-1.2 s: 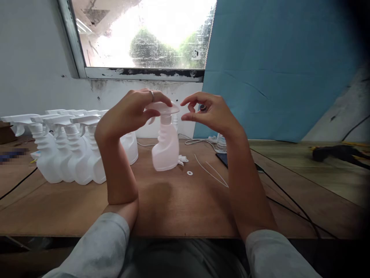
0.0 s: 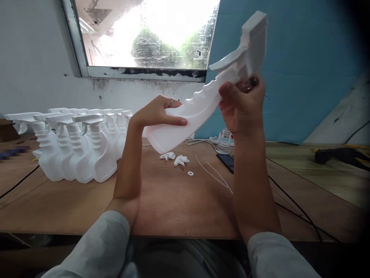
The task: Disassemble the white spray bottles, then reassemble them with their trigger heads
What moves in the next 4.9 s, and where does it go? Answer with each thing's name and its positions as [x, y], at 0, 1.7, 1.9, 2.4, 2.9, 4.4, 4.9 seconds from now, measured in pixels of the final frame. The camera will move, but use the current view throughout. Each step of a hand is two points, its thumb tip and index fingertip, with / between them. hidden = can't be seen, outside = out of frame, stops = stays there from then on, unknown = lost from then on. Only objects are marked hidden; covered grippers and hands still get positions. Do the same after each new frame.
white spray bottle body: [186, 120] [163, 128] [163, 128] [163, 133] [163, 133] [163, 133] hidden
white trigger spray head: [251, 46] outside outside [317, 45] [191, 87] [168, 96] [176, 114]
thin metal pick tool: [252, 82] [324, 80] [314, 84] [272, 95] [211, 101] [220, 116] [199, 109]
thin white dip tube: hidden [290, 82] [284, 92] [258, 109] hidden [230, 137] [219, 174]
left hand: [186, 123]/[175, 119] [165, 131]/[161, 128] [164, 133]/[161, 128] [168, 119]/[168, 119] [200, 84]/[197, 96] [168, 77]/[168, 91] [182, 104]/[178, 107]
right hand: [222, 85]/[237, 73] outside outside [305, 57]/[291, 58] [194, 98]/[201, 91] [208, 115]/[215, 121] [196, 98]/[194, 110]

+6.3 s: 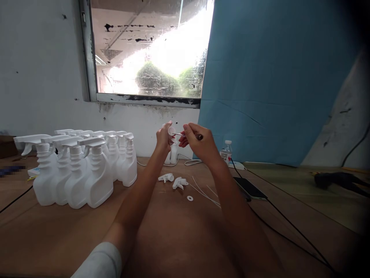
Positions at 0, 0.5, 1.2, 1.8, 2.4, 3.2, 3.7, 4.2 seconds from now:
white spray bottle body: [129, 165] [129, 165] [129, 165] [129, 165] [129, 165] [129, 165] [129, 165] [163, 183]
white trigger spray head: [171, 133] [167, 131] [168, 132] [168, 134] [172, 135] [178, 195] [179, 199] [179, 199]
white trigger spray head: [128, 137] [128, 137] [128, 137] [128, 137] [128, 137] [128, 137] [130, 135] [166, 145]
thin metal pick tool: [188, 135] [186, 137] [182, 139] [189, 134] [193, 133] [193, 200] [209, 174] [179, 150]
small white ring gasket: hidden hidden hidden hidden [178, 233] [183, 216] [189, 198] [189, 198]
right hand: [182, 125]/[184, 138] [181, 128]/[184, 142] [179, 136]/[181, 144] [194, 123]/[187, 133] [199, 120]/[191, 131] [185, 191]/[192, 204] [203, 161]/[203, 177] [164, 157]/[169, 149]

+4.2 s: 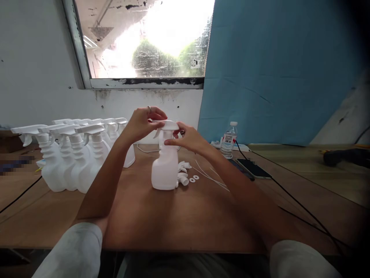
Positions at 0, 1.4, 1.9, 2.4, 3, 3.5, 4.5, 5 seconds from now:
white spray bottle body: [165, 166] [168, 152] [160, 134] [153, 134] [158, 133] stops
white trigger spray head: [167, 127] [250, 114] hidden hidden [293, 66] [177, 132] [171, 134] [172, 135]
thin metal pick tool: [182, 132] hidden hidden [295, 92] [268, 108] [189, 131] [207, 124] [191, 129]
thin white dip tube: hidden hidden hidden [277, 104] [251, 128] hidden [216, 173] [216, 173]
left hand: [164, 125]/[164, 119] [161, 131]/[169, 139] [160, 124]/[157, 124] [153, 134]/[149, 131] [155, 128]/[153, 126] [187, 122]/[179, 127] [176, 127]/[173, 130] [181, 126]/[177, 130]
right hand: [166, 141]/[170, 132] [230, 124]/[212, 109] unknown

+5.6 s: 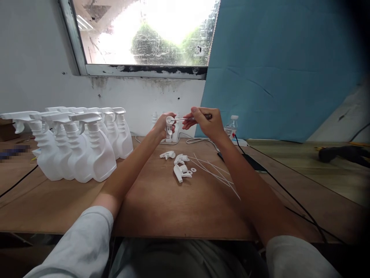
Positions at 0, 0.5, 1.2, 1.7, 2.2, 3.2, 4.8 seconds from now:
white trigger spray head: [170, 124] [170, 124] [168, 122] [169, 122] [171, 125] [173, 131] [163, 166]
thin metal pick tool: [191, 118] [191, 120] [187, 121] [191, 118] [194, 118] [191, 123] [198, 158]
left hand: [177, 115]/[173, 118] [175, 113]/[174, 116] [171, 111]/[169, 114] [174, 112]/[171, 115] [179, 119]/[175, 122] [178, 122]/[175, 127] unknown
right hand: [193, 107]/[187, 120] [189, 109]/[186, 123] [187, 113]/[182, 124] [195, 106]/[188, 120] [198, 106]/[191, 119] [198, 109]/[189, 121] [198, 150]/[196, 158]

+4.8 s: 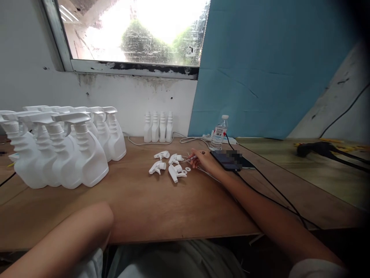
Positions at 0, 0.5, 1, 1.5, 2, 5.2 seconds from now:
white spray bottle body: [91, 159] [91, 159] [91, 159] [98, 159] [167, 152] [143, 128]
white trigger spray head: [74, 118] [74, 118] [74, 118] [93, 122] [173, 97] hidden
thin metal pick tool: [192, 158] [193, 157] [199, 153] [200, 124] [190, 107] hidden
right hand: [192, 150]/[190, 158] [191, 150]/[190, 158] [195, 142]/[195, 154] [197, 105]/[191, 121] [166, 112]/[174, 110] unknown

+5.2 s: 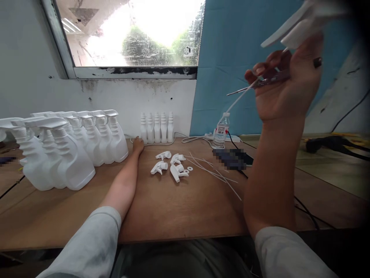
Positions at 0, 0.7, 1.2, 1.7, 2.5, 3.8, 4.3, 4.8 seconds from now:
white trigger spray head: hidden [165, 162] [163, 170] [162, 180] [160, 178] [161, 181] [159, 177] [155, 173]
thin metal pick tool: hidden [181, 167] [178, 180] [203, 147] [187, 174] [183, 170] [181, 170] [179, 176]
thin white dip tube: hidden [199, 153] [203, 152] [216, 163] [214, 169] [214, 169] hidden hidden
left hand: [145, 138]/[142, 136] [161, 163]/[159, 154] [170, 169]/[166, 167] [166, 164]/[165, 173] [168, 164]/[168, 167] [170, 167]/[164, 173] [165, 163]/[165, 169] [161, 160]/[159, 168]

